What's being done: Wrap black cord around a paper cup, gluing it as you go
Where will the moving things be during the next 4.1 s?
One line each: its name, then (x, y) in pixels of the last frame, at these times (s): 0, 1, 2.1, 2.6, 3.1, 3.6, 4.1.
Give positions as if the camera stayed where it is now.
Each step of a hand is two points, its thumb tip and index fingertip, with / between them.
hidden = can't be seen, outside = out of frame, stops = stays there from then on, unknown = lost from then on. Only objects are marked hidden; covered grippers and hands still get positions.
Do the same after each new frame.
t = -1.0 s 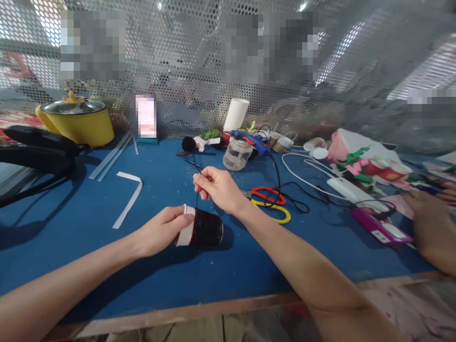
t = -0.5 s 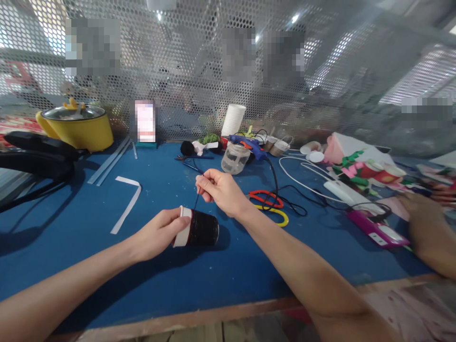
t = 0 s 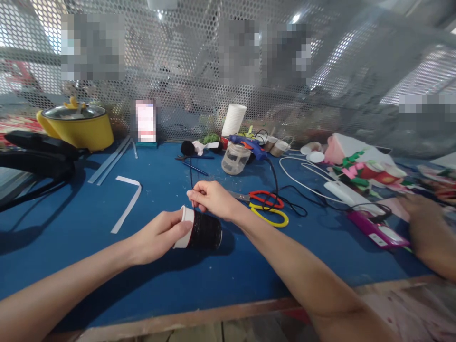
paper cup wrapped in black cord: (200, 230) (193, 208) (188, 210) (182, 197) (187, 202) (180, 200) (176, 195)
black cord: (192, 185) (189, 172) stops
left hand: (192, 221)/(192, 236) (187, 212)/(196, 206) (191, 229)/(194, 209) (180, 207)/(184, 193) (186, 220)/(191, 197) (176, 205)/(182, 195) (165, 188)/(176, 188)
right hand: (187, 192)/(193, 201) (198, 204)/(193, 204) (198, 204)/(196, 211) (201, 197)/(215, 213) (207, 193)/(221, 208) (220, 187)/(221, 201) (198, 235)/(193, 235)

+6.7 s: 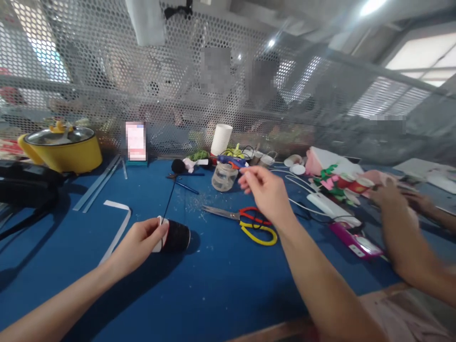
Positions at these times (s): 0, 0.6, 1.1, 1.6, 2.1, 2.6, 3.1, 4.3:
paper cup wrapped in black cord: (173, 236) (177, 235) (174, 230) (173, 235) (176, 229) (179, 229) (179, 230) (180, 233)
blue hot glue gun: (235, 161) (238, 152) (212, 211) (205, 240) (207, 240) (209, 247) (210, 244) (213, 237)
black cord: (169, 201) (173, 201) (172, 199) (175, 201) (178, 199) stops
left hand: (173, 226)/(169, 239) (178, 223)/(165, 241) (171, 210)/(172, 224) (174, 212)/(173, 227) (178, 210)/(174, 224) (178, 209)/(174, 224) (178, 211)/(173, 225) (180, 214)/(174, 229)
right hand: (241, 173)/(238, 177) (234, 162)/(232, 165) (209, 229)/(205, 230) (204, 251)/(209, 251) (208, 249)/(210, 249) (209, 254)/(213, 257) (210, 254)/(212, 256) (211, 249)/(216, 251)

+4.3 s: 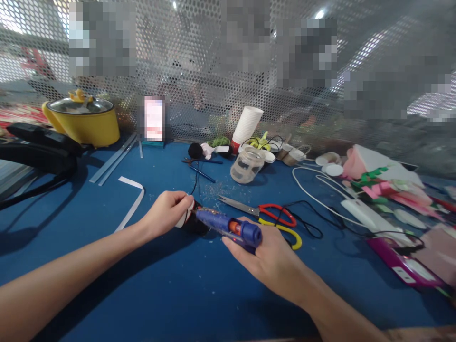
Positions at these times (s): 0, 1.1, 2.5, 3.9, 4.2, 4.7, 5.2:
paper cup wrapped in black cord: (193, 219) (194, 215) (195, 220) (196, 220) (196, 219) (197, 220) (189, 229)
blue hot glue gun: (231, 228) (227, 236) (234, 220) (236, 212) (237, 206) (269, 158) (264, 152)
black cord: (195, 183) (193, 183) (193, 184) (193, 184) (193, 184) (193, 185) (184, 189)
left hand: (194, 198)/(187, 213) (193, 198)/(186, 213) (194, 199)/(185, 215) (193, 199)/(184, 213) (193, 198)/(182, 214) (196, 198)/(185, 214) (185, 208)/(172, 227)
right hand: (227, 241)/(232, 243) (227, 245)/(233, 250) (229, 232)/(237, 241) (228, 226)/(234, 233) (229, 220)/(236, 232) (257, 164)/(260, 171) (270, 144)/(266, 159)

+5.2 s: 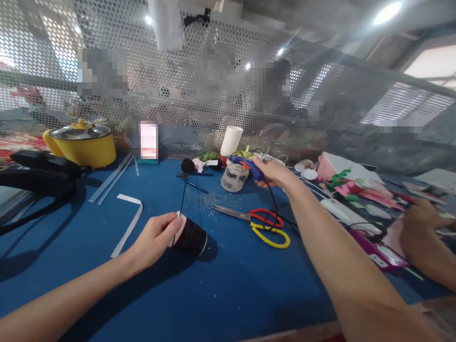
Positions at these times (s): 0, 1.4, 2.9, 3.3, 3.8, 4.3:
paper cup wrapped in black cord: (189, 236) (191, 243) (182, 227) (192, 237) (193, 261) (196, 267)
black cord: (182, 199) (192, 219) (179, 198) (179, 200) (186, 218) (193, 209)
left hand: (185, 217)/(173, 235) (187, 220)/(178, 236) (176, 205)/(174, 219) (185, 219)/(182, 241) (194, 255)/(181, 271) (195, 273)/(180, 283)
right hand: (252, 157)/(251, 170) (194, 201)/(191, 199) (190, 201)/(188, 215) (194, 248)/(189, 226) (197, 234)/(193, 230) (186, 154)/(185, 168)

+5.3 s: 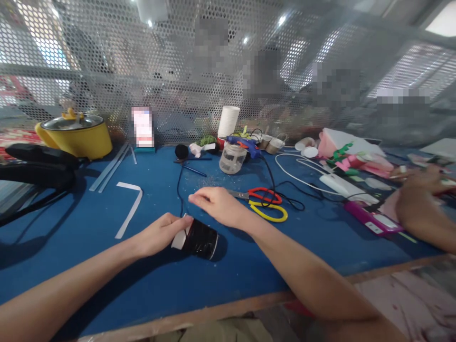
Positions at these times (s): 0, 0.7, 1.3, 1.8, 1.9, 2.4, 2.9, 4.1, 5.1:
paper cup wrapped in black cord: (197, 237) (190, 222) (184, 217) (184, 223) (183, 223) (182, 219) (182, 219) (186, 225) (186, 224)
blue hot glue gun: (244, 143) (242, 140) (226, 182) (222, 218) (220, 220) (219, 229) (218, 233) (223, 217) (223, 214)
black cord: (181, 201) (178, 185) stops
left hand: (195, 215)/(179, 241) (185, 213)/(172, 233) (179, 199)/(170, 223) (180, 196)/(172, 222) (181, 197)/(171, 223) (180, 197)/(172, 224) (180, 197)/(170, 225) (181, 201)/(169, 228) (180, 204)/(169, 231)
right hand: (190, 195)/(189, 207) (240, 145)/(238, 149) (227, 202)/(222, 203) (215, 229)/(219, 232) (215, 232)/(221, 234) (217, 235)/(226, 241) (217, 240)/(224, 245) (218, 229)/(228, 235) (217, 225)/(227, 231)

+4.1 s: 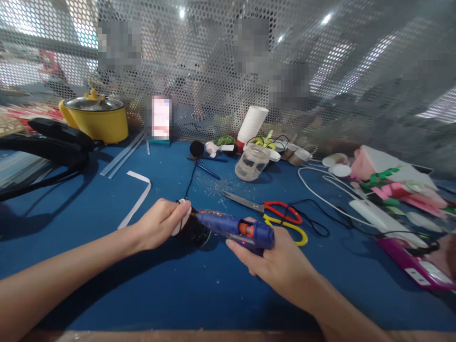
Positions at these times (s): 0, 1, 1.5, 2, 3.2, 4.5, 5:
blue hot glue gun: (237, 229) (237, 226) (237, 226) (237, 233) (233, 245) (235, 212) (265, 158)
right hand: (229, 241)/(241, 250) (229, 236)/(239, 245) (229, 238)/(239, 248) (228, 245)/(238, 250) (227, 254)/(239, 263) (228, 229)/(232, 233) (261, 166)/(264, 169)

